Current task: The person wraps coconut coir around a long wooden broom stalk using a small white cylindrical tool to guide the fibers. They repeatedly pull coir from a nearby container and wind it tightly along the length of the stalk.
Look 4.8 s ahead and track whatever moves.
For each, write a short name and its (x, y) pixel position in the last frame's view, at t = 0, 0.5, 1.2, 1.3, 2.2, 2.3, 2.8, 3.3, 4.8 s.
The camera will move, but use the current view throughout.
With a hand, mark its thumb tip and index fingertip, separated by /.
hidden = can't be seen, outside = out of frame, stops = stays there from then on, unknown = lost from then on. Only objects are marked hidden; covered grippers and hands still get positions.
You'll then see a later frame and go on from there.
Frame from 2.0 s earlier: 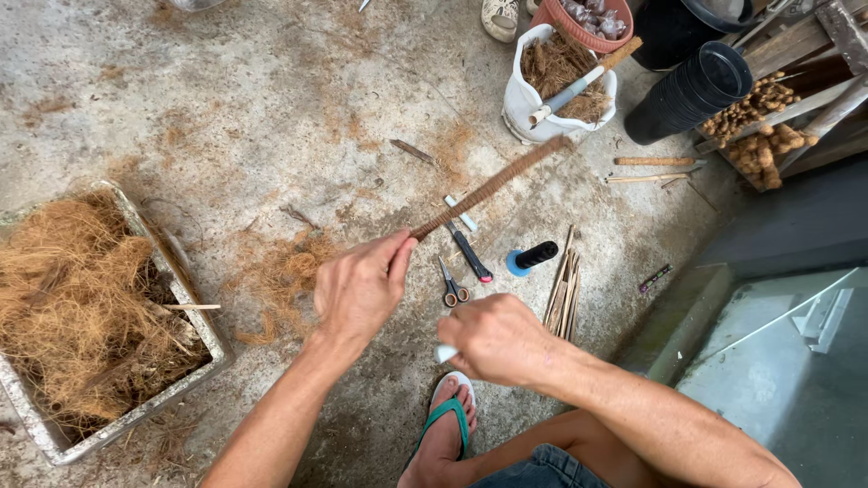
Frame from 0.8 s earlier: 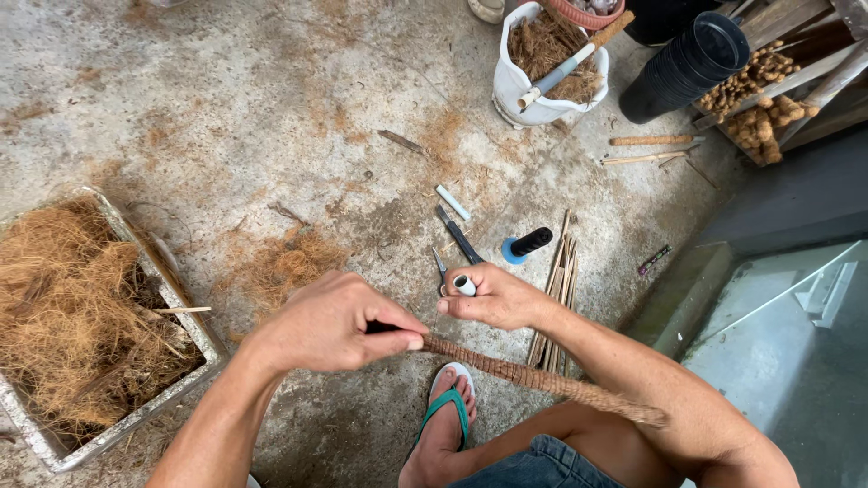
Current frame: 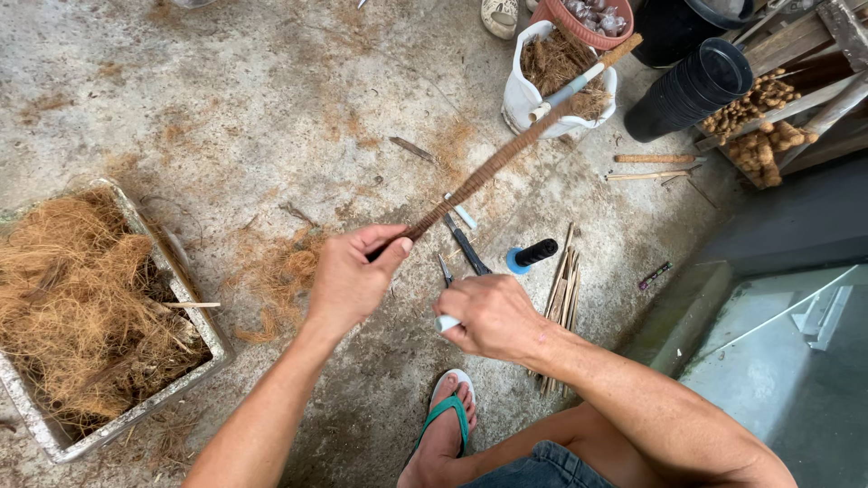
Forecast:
coir-wrapped stalk: (477, 179) (440, 292) (540, 261) (491, 206) (423, 188) (431, 201) (471, 315) (502, 383) (406, 121)
small white tube: (450, 323) (458, 321) (479, 275) (477, 279) (436, 374) (442, 387) (511, 283) (521, 231) (501, 316)
left hand: (407, 250)/(411, 240) (408, 288)/(429, 289) (420, 300)/(433, 289) (419, 271)/(429, 258) (366, 232)/(366, 222) (374, 234)/(375, 227) (416, 288)/(413, 299) (412, 342)/(421, 342) (387, 224)/(385, 226)
right hand: (443, 312)/(455, 315) (454, 315)/(464, 312) (450, 297)/(469, 307) (444, 293)/(465, 303) (448, 363)/(454, 354) (453, 369)/(461, 360) (484, 251)/(514, 271) (489, 236)/(513, 250) (460, 303)/(492, 306)

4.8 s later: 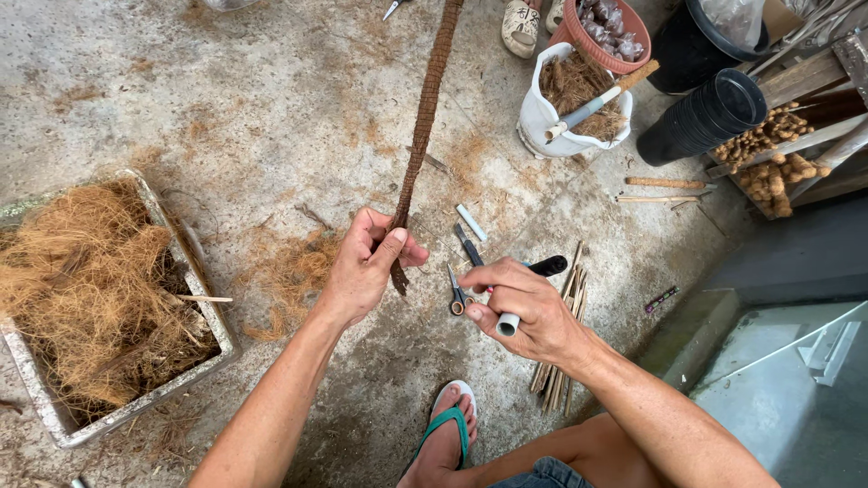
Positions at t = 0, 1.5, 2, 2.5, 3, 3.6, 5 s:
coir-wrapped stalk: (422, 133) (427, 138) (431, 142) (488, 278) (478, 351) (528, 323) (496, 214)
small white tube: (509, 324) (521, 296) (477, 335) (475, 367) (522, 266) (510, 250) (448, 347)
left hand: (400, 231)/(397, 233) (411, 236)/(414, 239) (403, 232)/(404, 246) (421, 283)/(433, 279) (426, 315)/(443, 313) (436, 307)/(453, 298) (426, 254)/(424, 233)
right hand: (469, 310)/(500, 314) (485, 292)/(500, 297) (453, 327)/(488, 325) (470, 341)/(480, 340) (491, 276)/(519, 281) (477, 261)/(503, 274) (454, 349)/(457, 330)

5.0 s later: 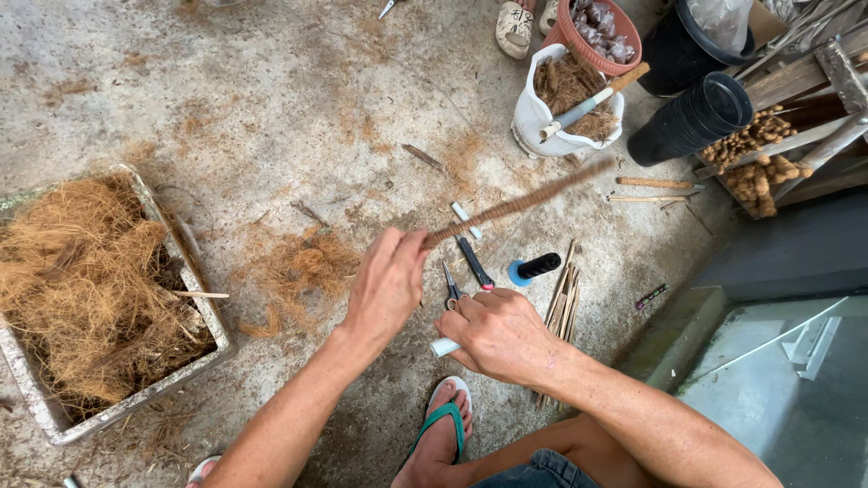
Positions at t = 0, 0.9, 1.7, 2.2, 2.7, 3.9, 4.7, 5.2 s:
coir-wrapped stalk: (495, 213) (486, 352) (467, 154) (476, 167) (500, 199) (548, 206) (565, 207) (569, 202)
small white tube: (446, 346) (494, 280) (478, 301) (445, 347) (445, 346) (518, 276) (531, 263) (529, 270)
left hand: (425, 252)/(423, 231) (413, 314)/(439, 312) (424, 243)/(433, 240) (426, 244)/(429, 243) (435, 258)/(427, 239) (466, 280)/(456, 262) (464, 298)/(479, 273) (472, 267)/(467, 291)
right hand: (452, 348)/(456, 328) (465, 288)/(499, 284) (452, 294)/(483, 306) (441, 335)/(449, 333) (446, 348)/(449, 329) (467, 276)/(466, 259) (482, 270)/(477, 258) (483, 273)/(487, 274)

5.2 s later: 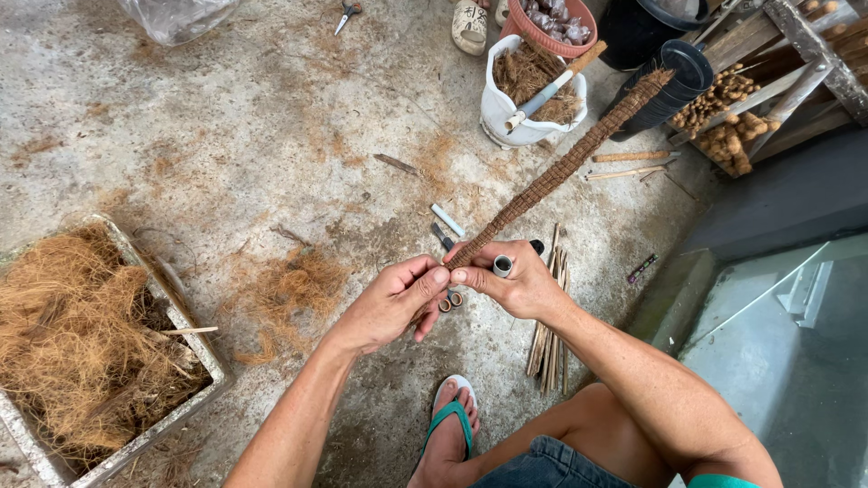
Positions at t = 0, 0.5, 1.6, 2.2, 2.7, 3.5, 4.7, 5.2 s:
coir-wrapped stalk: (532, 197) (521, 192) (494, 228) (479, 316) (488, 366) (406, 154) (309, 134) (361, 230)
small white tube: (502, 267) (504, 267) (457, 339) (480, 282) (463, 297) (397, 231) (329, 305) (337, 318)
left hand: (444, 272)/(444, 295) (442, 274)/(446, 281) (424, 270)/(424, 255) (432, 320)/(436, 309) (419, 358)/(414, 339) (330, 242)/(345, 263) (268, 213)/(270, 210) (293, 249)/(296, 248)
right hand: (457, 276)/(463, 276) (458, 276)/(457, 265) (465, 325)/(470, 317) (457, 294)/(480, 280) (438, 318)/(460, 310) (366, 241)/(383, 255) (320, 305)/(343, 296) (331, 286)/(347, 288)

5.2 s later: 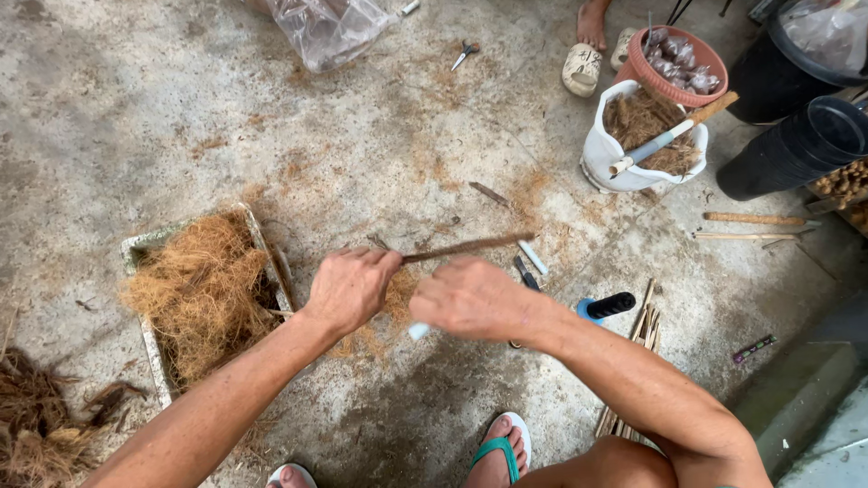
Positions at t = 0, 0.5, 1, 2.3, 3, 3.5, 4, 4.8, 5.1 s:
coir-wrapped stalk: (448, 251) (485, 333) (516, 330) (452, 226) (471, 350) (514, 264) (471, 198) (459, 200) (431, 188)
small white tube: (420, 328) (473, 262) (473, 274) (411, 367) (456, 275) (455, 266) (437, 315) (427, 337) (419, 327)
left hand: (387, 262)/(390, 262) (406, 316)/(411, 315) (410, 330)/(410, 336) (384, 271)/(386, 265) (393, 319)/(396, 324) (390, 300)/(392, 301) (402, 254)/(394, 272) (398, 270)/(396, 274) (377, 247)/(377, 257)
right hand: (418, 298)/(432, 302) (453, 271)/(478, 257) (449, 291)/(470, 298) (415, 361)/(431, 348) (433, 297)/(459, 295) (426, 288)/(449, 299) (410, 324)/(438, 326) (409, 340)/(438, 330) (412, 332)/(429, 322)

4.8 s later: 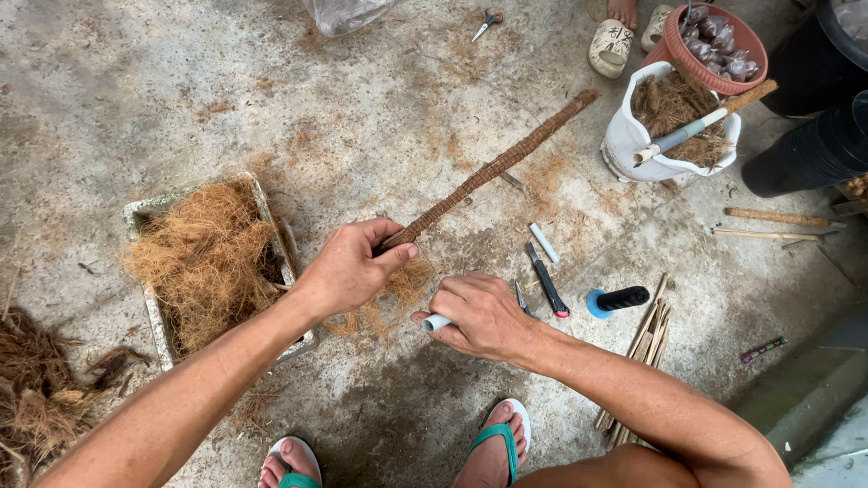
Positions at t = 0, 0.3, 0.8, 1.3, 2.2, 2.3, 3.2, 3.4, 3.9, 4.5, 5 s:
coir-wrapped stalk: (475, 182) (445, 168) (441, 190) (433, 276) (485, 191) (478, 169) (462, 236) (434, 265) (476, 327) (487, 184) (465, 169)
small white tube: (437, 321) (429, 311) (419, 363) (459, 298) (462, 263) (461, 271) (421, 339) (440, 309) (460, 253) (458, 255) (421, 320)
left hand: (409, 252)/(407, 256) (388, 228)/(387, 238) (385, 228)/(376, 227) (399, 275)/(398, 261) (392, 252)/(400, 250) (387, 244)/(396, 239) (394, 253)/(393, 258) (392, 259)/(398, 267) (401, 298)/(394, 301) (398, 251)/(403, 245) (403, 236)/(404, 237)
right hand: (418, 323)/(448, 315) (421, 316)/(439, 306) (431, 350)/(438, 340) (441, 266)/(463, 273) (440, 271)/(456, 285) (436, 279)/(453, 295) (439, 323)/(445, 318) (439, 287)/(453, 287) (438, 268)/(461, 256) (434, 260)/(447, 276) (419, 317)/(435, 313)

